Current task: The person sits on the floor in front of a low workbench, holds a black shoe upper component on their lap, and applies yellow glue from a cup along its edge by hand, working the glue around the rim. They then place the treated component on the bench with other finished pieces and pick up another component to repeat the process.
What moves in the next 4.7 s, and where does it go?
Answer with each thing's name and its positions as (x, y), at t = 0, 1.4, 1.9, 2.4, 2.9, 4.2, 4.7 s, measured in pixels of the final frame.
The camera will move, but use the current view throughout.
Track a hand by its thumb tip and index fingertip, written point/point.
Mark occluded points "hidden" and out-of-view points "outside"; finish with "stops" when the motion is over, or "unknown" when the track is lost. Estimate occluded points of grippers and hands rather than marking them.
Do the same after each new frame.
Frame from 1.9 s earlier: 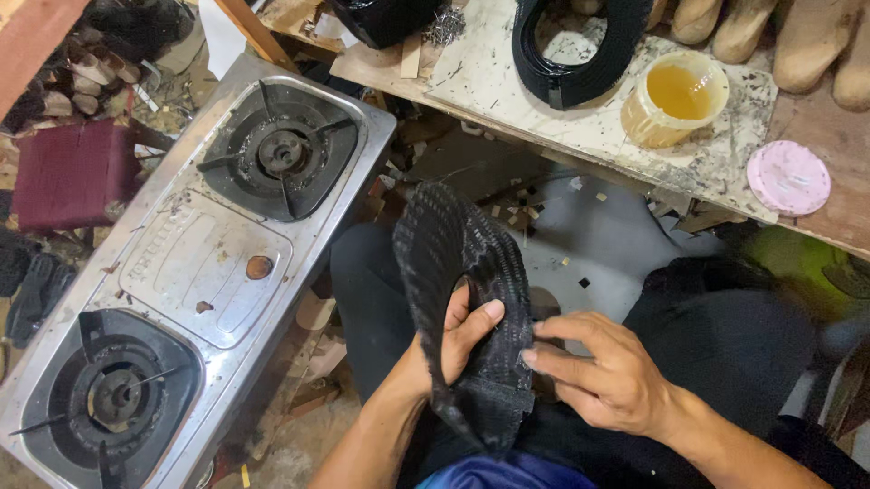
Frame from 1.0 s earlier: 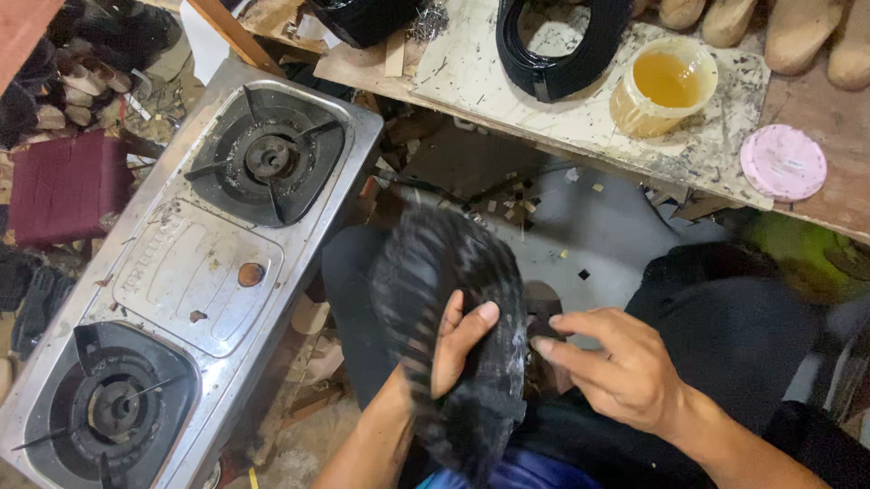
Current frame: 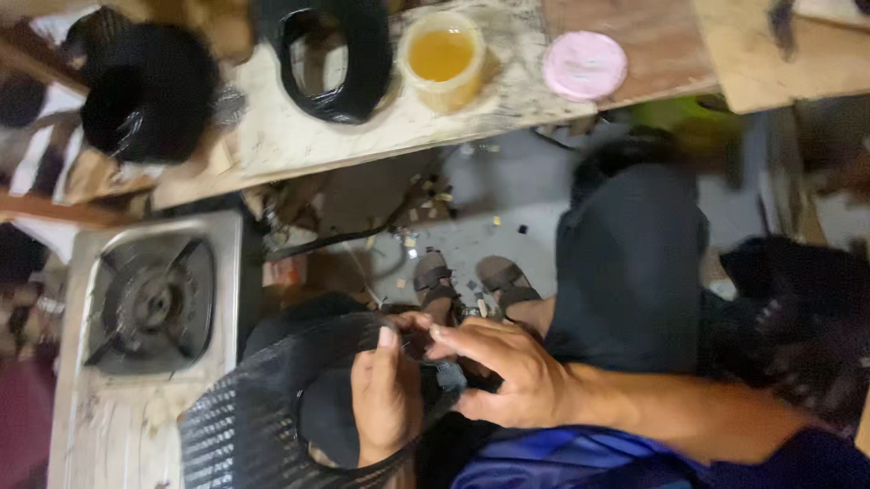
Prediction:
black mesh shoe upper: (292, 401) (749, 271) (757, 158) (737, 164) hidden hidden hidden
left hand: (384, 332)/(418, 328) (361, 294)/(366, 291) (378, 320)/(384, 316) (368, 327)/(375, 326) (386, 298)/(389, 316) (592, 378)/(559, 294) (619, 360)/(583, 291)
right hand: (452, 401)/(438, 326) (786, 277)/(845, 248) (718, 137)/(731, 134) (710, 156)/(705, 164) (685, 226)/(701, 200) (569, 300)/(543, 266) (605, 272)/(566, 228)

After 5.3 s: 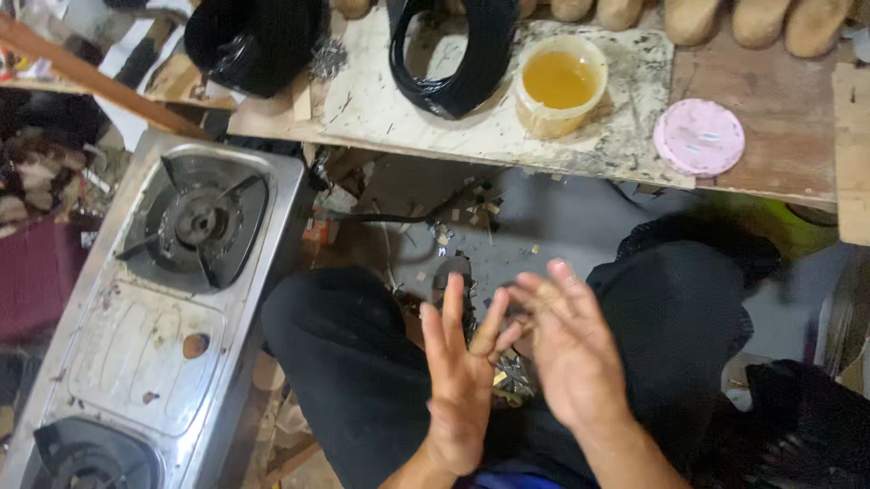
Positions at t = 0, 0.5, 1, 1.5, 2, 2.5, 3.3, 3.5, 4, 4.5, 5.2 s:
black mesh shoe upper: (483, 48) (483, 48) (483, 48) (483, 48) (483, 48) (483, 48) (483, 48) (483, 48) (483, 48) (471, 24) (354, 206)
left hand: (439, 400)/(427, 304) (571, 488)/(579, 424) (383, 334)/(423, 269) (394, 341)/(438, 268) (401, 355)/(440, 277) (397, 337)/(442, 278) (466, 303)/(471, 330) (435, 256)/(437, 282) (432, 152)/(412, 98) (430, 131)/(418, 119) (309, 261)/(257, 237)
right hand: (551, 311)/(554, 265) (561, 297)/(528, 272) (591, 287)/(572, 245) (537, 356)/(516, 304) (529, 345)/(501, 309) (524, 350)/(513, 303) (495, 349)/(519, 295) (506, 329)/(519, 287) (488, 328)/(493, 296) (492, 328)/(495, 298) (509, 329)/(508, 299)

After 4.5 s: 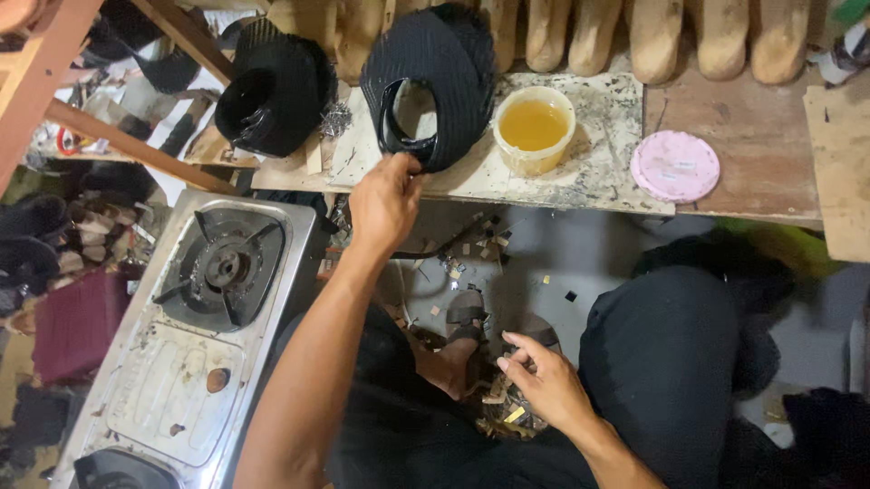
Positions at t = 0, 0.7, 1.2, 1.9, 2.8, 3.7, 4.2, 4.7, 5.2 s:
black mesh shoe upper: (449, 84) (346, 245) (342, 366) (365, 383) (374, 415) (375, 403) (419, 387) (430, 402) (426, 394)
left hand: (426, 175)/(415, 165) (317, 297)/(271, 277) (438, 364)/(429, 338) (445, 346)/(457, 339) (459, 360)/(473, 352) (385, 356)/(395, 349) (431, 329)/(448, 319) (439, 341)/(449, 335) (443, 343)/(440, 311)
right hand: (498, 358)/(501, 328) (515, 359)/(514, 328) (536, 174)/(550, 125) (522, 356)/(497, 321) (526, 367)/(481, 371) (536, 159)/(549, 111) (495, 366)/(463, 335) (502, 382)/(473, 374) (476, 374)/(462, 309)

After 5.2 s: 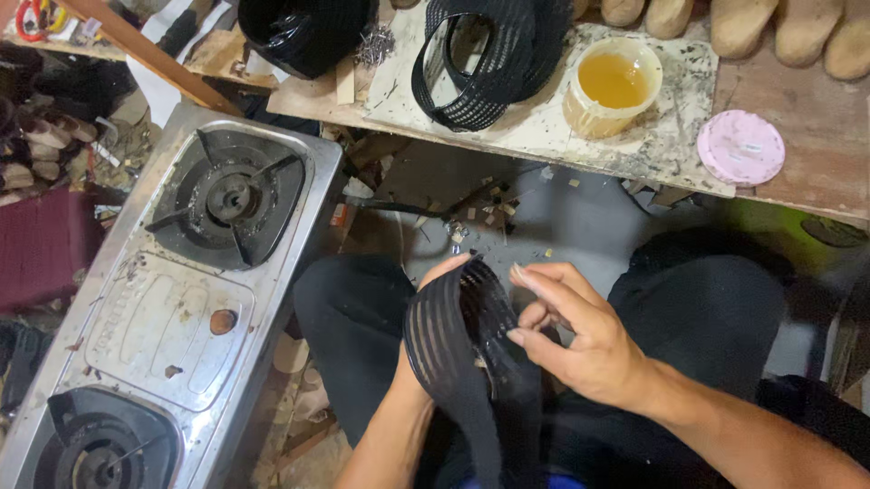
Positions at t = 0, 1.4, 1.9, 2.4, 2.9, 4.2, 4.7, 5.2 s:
black mesh shoe upper: (469, 353) (461, 368) (467, 371) (472, 382) (464, 381) (458, 386) (481, 390) (482, 389)
left hand: (470, 303)/(470, 270) (453, 311)/(473, 300) (475, 309)/(485, 319) (466, 321)/(487, 317) (446, 307)/(466, 293) (445, 335)/(445, 356) (480, 332)/(490, 341) (473, 329)/(482, 345)
right hand: (514, 337)/(508, 270) (530, 325)/(501, 308) (524, 334)/(513, 285) (527, 337)/(497, 309) (528, 350)/(503, 337) (597, 134)/(613, 126) (538, 347)/(506, 326) (541, 346)/(519, 335)

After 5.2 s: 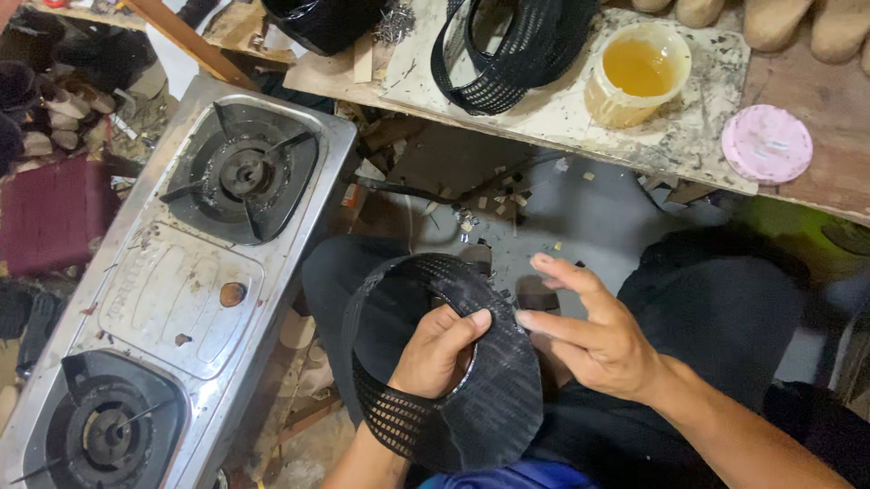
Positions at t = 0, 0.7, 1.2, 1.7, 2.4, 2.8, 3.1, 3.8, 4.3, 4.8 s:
black mesh shoe upper: (483, 374) (486, 375) (466, 367) (473, 374) (473, 379) (480, 383) (475, 385) (470, 383) (483, 399) (492, 413)
left hand: (478, 315)/(485, 330) (479, 310)/(494, 323) (465, 309)/(483, 310) (460, 323)/(436, 362) (467, 325)/(473, 342) (478, 332)/(495, 327) (469, 331)/(486, 328) (464, 333)/(481, 343) (495, 354)/(513, 323) (504, 373)/(522, 356)
right hand: (545, 334)/(523, 321) (540, 316)/(514, 312) (539, 339)/(525, 283) (544, 354)/(518, 326) (550, 355)/(537, 302) (558, 300)/(547, 251) (608, 145)/(626, 104) (620, 121)/(643, 110) (558, 338)/(530, 307) (549, 347)/(520, 340)

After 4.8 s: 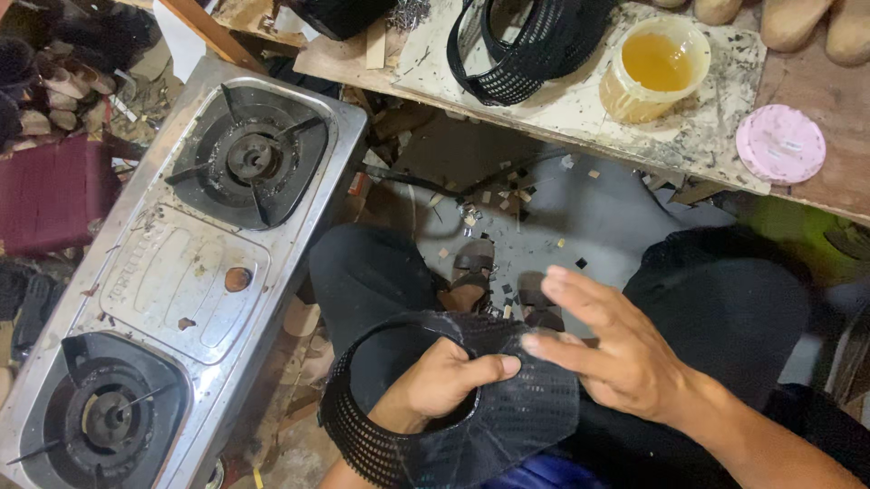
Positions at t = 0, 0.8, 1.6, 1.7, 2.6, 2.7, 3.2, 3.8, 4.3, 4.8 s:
black mesh shoe upper: (496, 405) (484, 389) (492, 393) (486, 391) (429, 354) (443, 355) (467, 358) (471, 359) (456, 339) (455, 332)
left hand: (509, 365)/(527, 349) (491, 339)/(509, 325) (514, 342)/(524, 329) (505, 329)/(511, 317) (421, 280)/(442, 283) (431, 292)/(452, 287) (476, 308)/(493, 292) (497, 336)/(519, 306) (474, 303)/(488, 286) (462, 291)/(471, 265)
right hand: (556, 340)/(528, 332) (570, 334)/(539, 308) (556, 342)/(543, 278) (562, 319)/(549, 262) (642, 143)/(671, 99) (638, 137)/(668, 92) (621, 138)/(632, 129) (564, 306)/(529, 282) (584, 259)/(566, 230) (642, 110)/(670, 71)

